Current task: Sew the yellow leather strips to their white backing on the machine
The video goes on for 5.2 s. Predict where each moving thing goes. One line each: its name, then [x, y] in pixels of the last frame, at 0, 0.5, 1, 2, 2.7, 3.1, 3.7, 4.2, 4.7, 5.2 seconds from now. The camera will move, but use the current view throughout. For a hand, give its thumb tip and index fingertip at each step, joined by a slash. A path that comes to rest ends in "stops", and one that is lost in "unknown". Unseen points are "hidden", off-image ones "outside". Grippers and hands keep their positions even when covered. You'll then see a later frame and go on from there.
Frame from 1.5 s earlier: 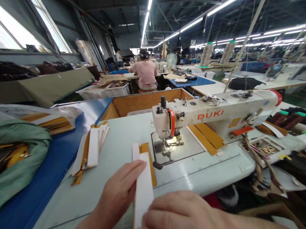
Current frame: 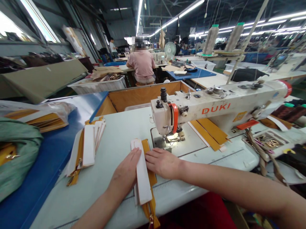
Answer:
yellow zipper panel with white backing: [149, 172] [167, 184] [161, 200] [158, 173] [159, 172] [160, 182] [161, 189] [162, 188] [166, 178] [167, 173]
white-backed leather strip: [142, 173] [161, 189] [168, 183] [165, 177] [165, 175] [167, 179] [168, 184] [169, 184] [171, 173] [173, 172]
left hand: [134, 165]/[142, 152] [152, 177]/[160, 161] [159, 171]/[166, 157] [158, 167]/[166, 156] [160, 166]/[167, 155] [160, 164]/[167, 155] [159, 161]/[167, 154] [163, 162]/[167, 153] [166, 157]/[170, 149] [167, 153]/[172, 144]
right hand: [147, 167]/[145, 164] [164, 174]/[160, 166] [170, 180]/[164, 170] [169, 186]/[164, 173] [169, 186]/[165, 176] [169, 184]/[164, 173] [168, 167]/[169, 168] [167, 166]/[170, 168] [169, 159]/[172, 161] [169, 155]/[172, 158]

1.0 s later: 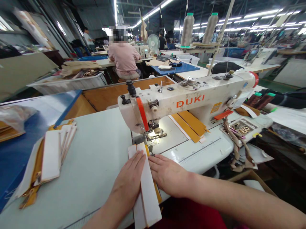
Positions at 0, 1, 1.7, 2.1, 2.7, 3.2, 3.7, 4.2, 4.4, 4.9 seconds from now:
yellow zipper panel with white backing: [140, 204] [137, 175] [138, 174] [139, 184] [140, 192] [141, 191] [145, 180] [147, 174] [147, 173] [147, 176]
white-backed leather strip: [148, 184] [146, 179] [146, 176] [148, 180] [149, 184] [149, 186] [152, 173] [153, 172] stops
left hand: [138, 173]/[146, 157] [138, 169]/[147, 156] [140, 168]/[148, 155] [140, 166]/[148, 155] [139, 163]/[149, 154] [142, 163]/[147, 153] [146, 157]/[151, 148] [147, 153]/[153, 142] stops
right hand: [150, 180]/[145, 171] [149, 187]/[145, 174] [149, 187]/[146, 177] [149, 185]/[144, 174] [149, 167]/[150, 168] [147, 166]/[151, 168] [149, 159]/[154, 160] [149, 155]/[154, 157] [149, 154]/[153, 155] [151, 156]/[152, 155]

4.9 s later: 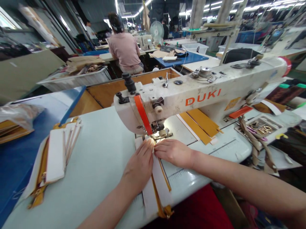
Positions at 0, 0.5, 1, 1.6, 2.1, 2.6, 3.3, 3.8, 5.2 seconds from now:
yellow zipper panel with white backing: [153, 179] [148, 166] [150, 166] [150, 167] [150, 167] [150, 167] [149, 166] [149, 163] [148, 153]
white-backed leather strip: [159, 174] [158, 168] [159, 169] [160, 168] [160, 168] [159, 167] [157, 165] [156, 161] [149, 139]
left hand: [152, 155]/[156, 144] [159, 212]/[166, 196] [159, 214]/[171, 201] [159, 215]/[171, 201] [160, 212]/[171, 201] [159, 213]/[171, 202] [156, 209]/[167, 197] unknown
right hand: [156, 158]/[157, 156] [178, 192]/[170, 188] [179, 196]/[170, 190] [179, 195]/[170, 190] [179, 195]/[171, 189] [178, 198]/[170, 195] [174, 198]/[176, 198] [173, 194]/[175, 195] [158, 148]/[159, 149]

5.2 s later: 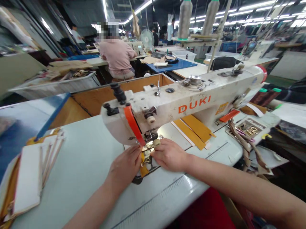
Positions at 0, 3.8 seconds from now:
yellow zipper panel with white backing: [143, 164] outside
white-backed leather strip: [143, 150] outside
left hand: [140, 156]/[144, 150] [127, 214]/[128, 191]
right hand: [153, 158]/[154, 159] [142, 185]/[136, 161]

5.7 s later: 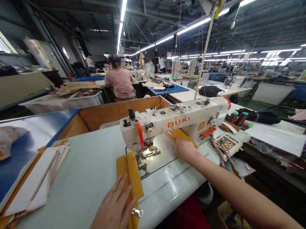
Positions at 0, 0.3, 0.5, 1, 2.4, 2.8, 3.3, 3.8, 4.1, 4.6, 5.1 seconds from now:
yellow zipper panel: [130, 181] [130, 180] [129, 181] [132, 192] [123, 220] [126, 209] [127, 200] [128, 200] [128, 200] [127, 203] [126, 221]
white-backed leather strip: [177, 137] [178, 145] [181, 175] [117, 222] [134, 208] [136, 199] [136, 192] [136, 192] [136, 191] [136, 193] [137, 207]
left hand: [128, 203]/[136, 185] [132, 200]/[139, 181] [136, 199]/[140, 178] [117, 198]/[124, 181] [128, 191]/[138, 177] [129, 190]/[137, 175] [129, 188]/[138, 172] [129, 189]/[138, 171] [128, 189]/[139, 171] [127, 189]/[138, 173] [128, 186]/[138, 175]
right hand: [174, 150]/[176, 145] [185, 148]/[179, 144] [184, 171]/[176, 168] [142, 211]/[137, 199] [134, 228]/[130, 197] outside/[133, 202] [135, 228]/[133, 202] [135, 227]/[133, 202] [135, 228]/[132, 201] outside/[135, 205] [137, 197]/[137, 195]

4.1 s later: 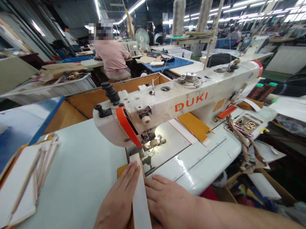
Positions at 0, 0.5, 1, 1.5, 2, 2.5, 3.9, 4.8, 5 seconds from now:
yellow zipper panel: [131, 204] [131, 207] [132, 227] [131, 226] [142, 204] [144, 201] [140, 184] [143, 204] [143, 202]
white-backed leather strip: [140, 195] [141, 196] [143, 211] [142, 211] [151, 193] [154, 192] [150, 176] [151, 182] [150, 180]
left hand: [131, 188]/[141, 168] [129, 188]/[141, 168] [130, 185]/[141, 169] [134, 183]/[143, 167] [142, 168]/[147, 156] [143, 164]/[147, 154] outside/[165, 214] [141, 169]/[148, 154] [141, 168]/[147, 155]
right hand: outside/[137, 203] outside/[141, 208] [141, 199]/[142, 194] [142, 192]/[147, 191] [148, 176]/[153, 177] [148, 172]/[152, 173] [175, 209]/[167, 204] [167, 219]/[153, 191] [162, 222]/[151, 191]

